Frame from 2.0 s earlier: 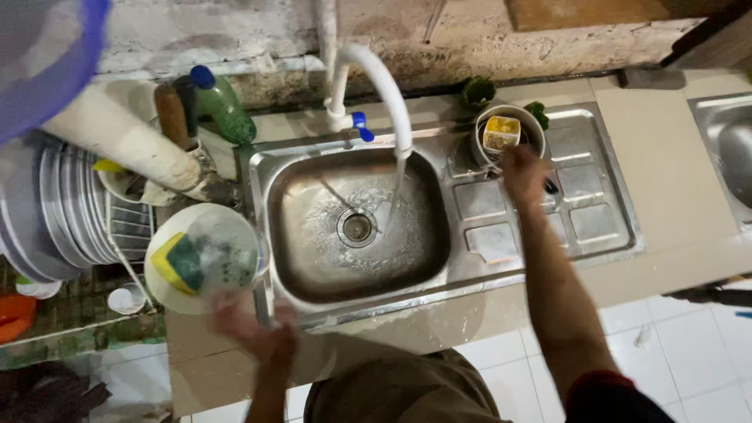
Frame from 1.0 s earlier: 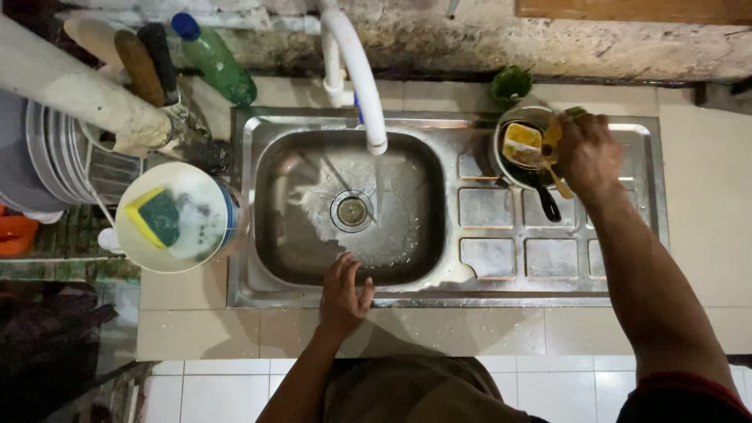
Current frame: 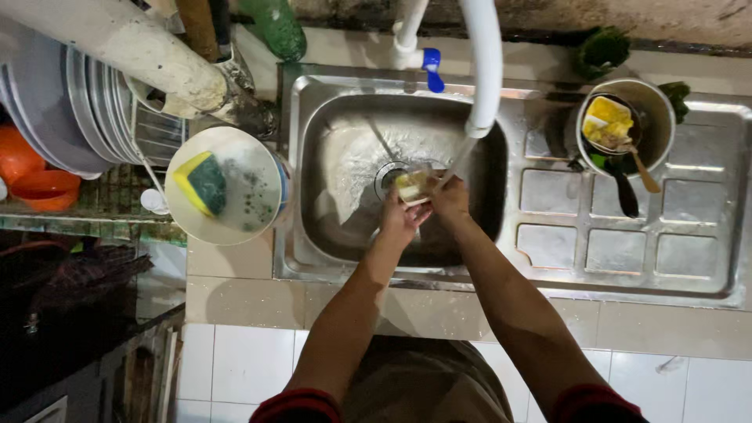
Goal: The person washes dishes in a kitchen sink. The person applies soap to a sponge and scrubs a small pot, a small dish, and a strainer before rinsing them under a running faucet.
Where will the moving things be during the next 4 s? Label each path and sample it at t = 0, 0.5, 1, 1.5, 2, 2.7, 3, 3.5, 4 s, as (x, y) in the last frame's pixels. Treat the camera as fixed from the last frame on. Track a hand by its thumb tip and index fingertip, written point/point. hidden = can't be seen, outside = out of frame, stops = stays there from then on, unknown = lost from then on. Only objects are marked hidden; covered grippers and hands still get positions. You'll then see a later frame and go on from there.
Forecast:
small white divided sauce dish: (415, 188) (414, 197) (447, 196) (411, 207) hidden hidden hidden (369, 171) (369, 148)
yellow and green sponge: (201, 183) (201, 183) (201, 183) (201, 183) (185, 177) (338, 197) (363, 156) (379, 128) (374, 165)
blue faucet handle: (432, 69) (432, 69) (432, 69) (440, 41) (424, 41) stops
left hand: (395, 190)/(411, 189) (403, 193)/(413, 191) (448, 165)/(455, 171) (406, 174)/(419, 185) (326, 177)/(348, 177) (336, 166)/(364, 156) (356, 163)/(370, 143) (380, 161)/(389, 167) (371, 136)/(379, 138)
right hand: (425, 184)/(433, 172) (424, 182)/(425, 182) (449, 146)/(452, 139) (436, 53)/(455, 38) (184, 200)/(166, 161) (337, 207)/(333, 173) (365, 167)/(373, 140) (376, 151)/(373, 135) (376, 176)/(386, 156)

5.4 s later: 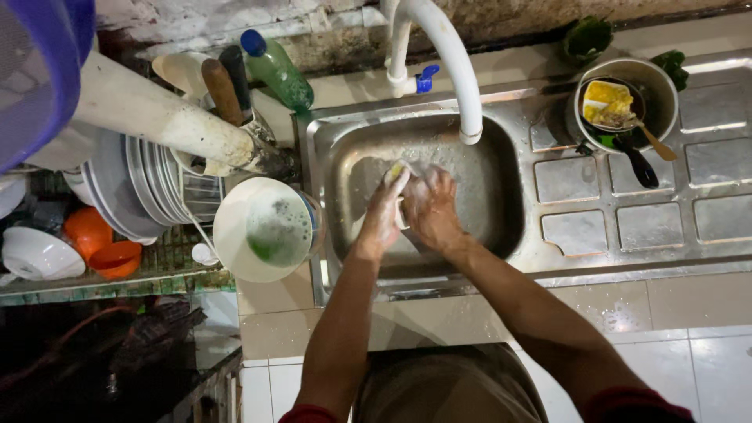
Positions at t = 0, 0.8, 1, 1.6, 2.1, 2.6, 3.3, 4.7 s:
small white divided sauce dish: (399, 202) (390, 209) (397, 212) (381, 196) (387, 197) (391, 204) (399, 199) (418, 238)
small white floral divided sauce dish: (607, 103) (607, 103) (607, 103) (607, 103) (607, 103) (607, 103) (607, 103) (588, 106)
yellow and green sponge: (396, 175) (400, 193) (400, 207) (398, 209) (393, 205) (398, 174) (408, 178) (489, 228)
left hand: (397, 171)/(413, 164) (391, 179)/(404, 172) (374, 183)/(404, 183) (368, 169)/(382, 163) (366, 182)/(393, 176) (397, 182)/(394, 168) (386, 172)/(399, 174) (554, 139)/(550, 121)
right hand: (407, 192)/(408, 173) (402, 209)/(398, 201) (391, 207)/(387, 197) (395, 236)/(389, 221) (401, 208)/(401, 197) (410, 216)/(401, 195) (413, 206)/(411, 192) (610, 103)/(618, 100)

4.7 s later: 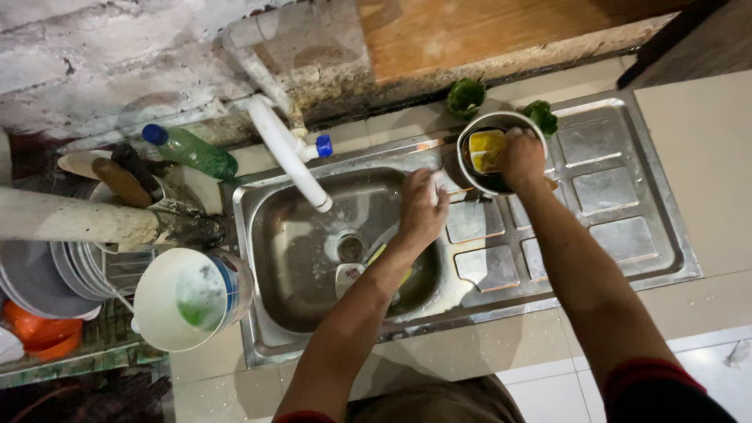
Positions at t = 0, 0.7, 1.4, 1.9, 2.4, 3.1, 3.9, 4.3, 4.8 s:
small white floral divided sauce dish: (488, 150) (491, 160) (517, 162) (513, 155) (516, 160) (344, 248) (346, 245) (329, 255) (311, 248)
yellow and green sponge: (388, 261) (388, 261) (388, 261) (388, 261) (388, 261) (380, 237) (372, 210) (334, 241) (313, 228)
left hand: (442, 189)/(435, 174) (467, 157)/(475, 154) (472, 148)/(475, 152) (453, 165)/(457, 166) (368, 180)/(365, 173) (340, 222)/(355, 218) (343, 223)/(368, 224) (331, 237)/(352, 240) (317, 234)/(338, 242)
right hand: (504, 147)/(511, 144) (506, 160)/(504, 161) (517, 155)/(513, 161) (521, 150)/(518, 156) (552, 134)/(534, 143) (357, 268)/(353, 260) (370, 221)/(383, 197) (334, 255)/(331, 244) (320, 247)/(323, 244)

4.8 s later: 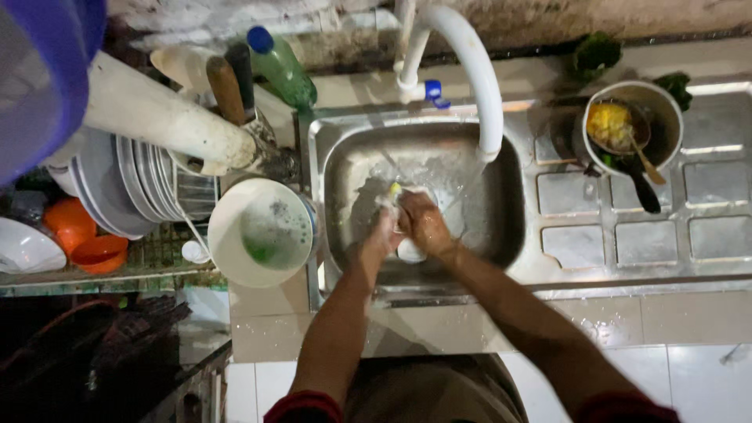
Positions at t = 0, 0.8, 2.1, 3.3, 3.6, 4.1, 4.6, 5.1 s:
small white floral divided sauce dish: (391, 211) (388, 211) (413, 200) (393, 216) (390, 203) (402, 196) (413, 190) (426, 205)
yellow and green sponge: (396, 192) (396, 192) (393, 225) (405, 208) (404, 214) (383, 202) (409, 180) (432, 161)
left hand: (388, 199)/(407, 210) (383, 198)/(397, 198) (409, 178)/(422, 187) (383, 182)/(399, 190) (389, 189)/(402, 180) (375, 180)/(398, 176) (409, 167)/(423, 170) (416, 167)/(440, 168)
right hand: (400, 212)/(402, 209) (400, 215)/(399, 204) (400, 256)/(421, 229) (402, 201)/(392, 198) (393, 211)/(400, 204) (370, 202)/(380, 171) (401, 176)/(399, 165) (420, 160)/(434, 144)

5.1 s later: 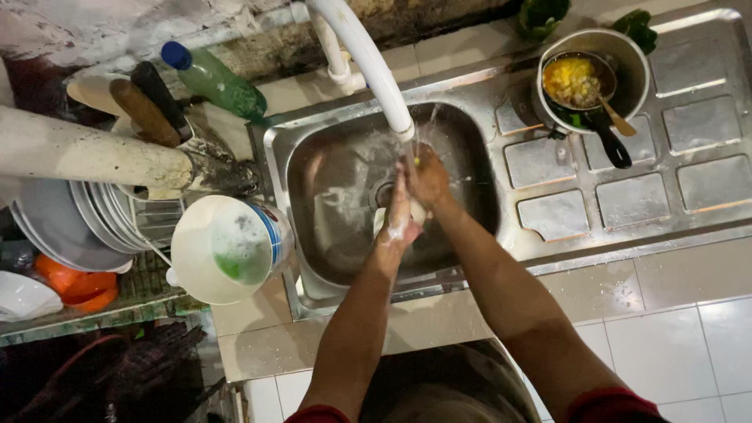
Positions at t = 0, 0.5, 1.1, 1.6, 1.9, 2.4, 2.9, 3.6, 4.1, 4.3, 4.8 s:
small white floral divided sauce dish: (415, 209) (422, 198) (430, 197) (437, 196) (424, 193) (403, 187) (399, 193) (345, 203) (354, 183) (332, 177) (312, 211)
yellow and green sponge: (417, 160) (432, 151) (434, 147) (436, 143) (437, 178) (414, 194) (392, 209) (238, 244) stops
left hand: (397, 172)/(424, 167) (411, 172)/(427, 176) (442, 167)/(463, 160) (418, 167)/(438, 166) (416, 164)/(419, 162) (382, 170)/(411, 177) (382, 190)/(404, 190) (336, 194)/(346, 193) (345, 175)/(355, 173) (316, 166)/(327, 165) (305, 204)/(317, 199)
right hand: (399, 165)/(413, 145) (406, 157)/(396, 159) (447, 144)/(447, 134) (423, 157)/(420, 143) (419, 189)/(449, 161) (424, 237)/(400, 218) (376, 217)/(380, 207) (588, 289)/(658, 261) (370, 280)/(393, 247) (370, 232)/(363, 229) (501, 323)/(545, 276)

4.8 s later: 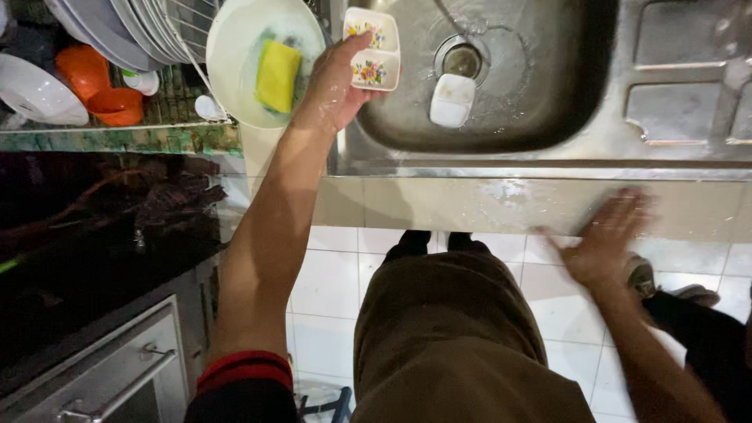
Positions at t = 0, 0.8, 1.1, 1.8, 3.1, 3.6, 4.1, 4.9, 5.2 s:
small white divided sauce dish: (452, 100) (452, 100) (452, 100) (452, 100) (452, 100) (452, 100) (452, 100) (437, 91) (465, 48)
small white floral divided sauce dish: (371, 49) (315, 39) (404, 61) (522, 5) hidden hidden (490, 8) (222, 93) (199, 99)
left hand: (366, 34)/(379, 34) (310, 22)/(330, 17) (384, 35)/(408, 35) (521, 13)/(526, 8) outside outside/(539, 2) outside (228, 102)/(220, 104) (400, 91)/(380, 66)
right hand: (546, 237)/(616, 196) (309, 228)/(295, 185) (535, 2)/outside (518, 16)/outside outside outside outside (466, 80)/(475, 68) (499, 30)/(503, 27)

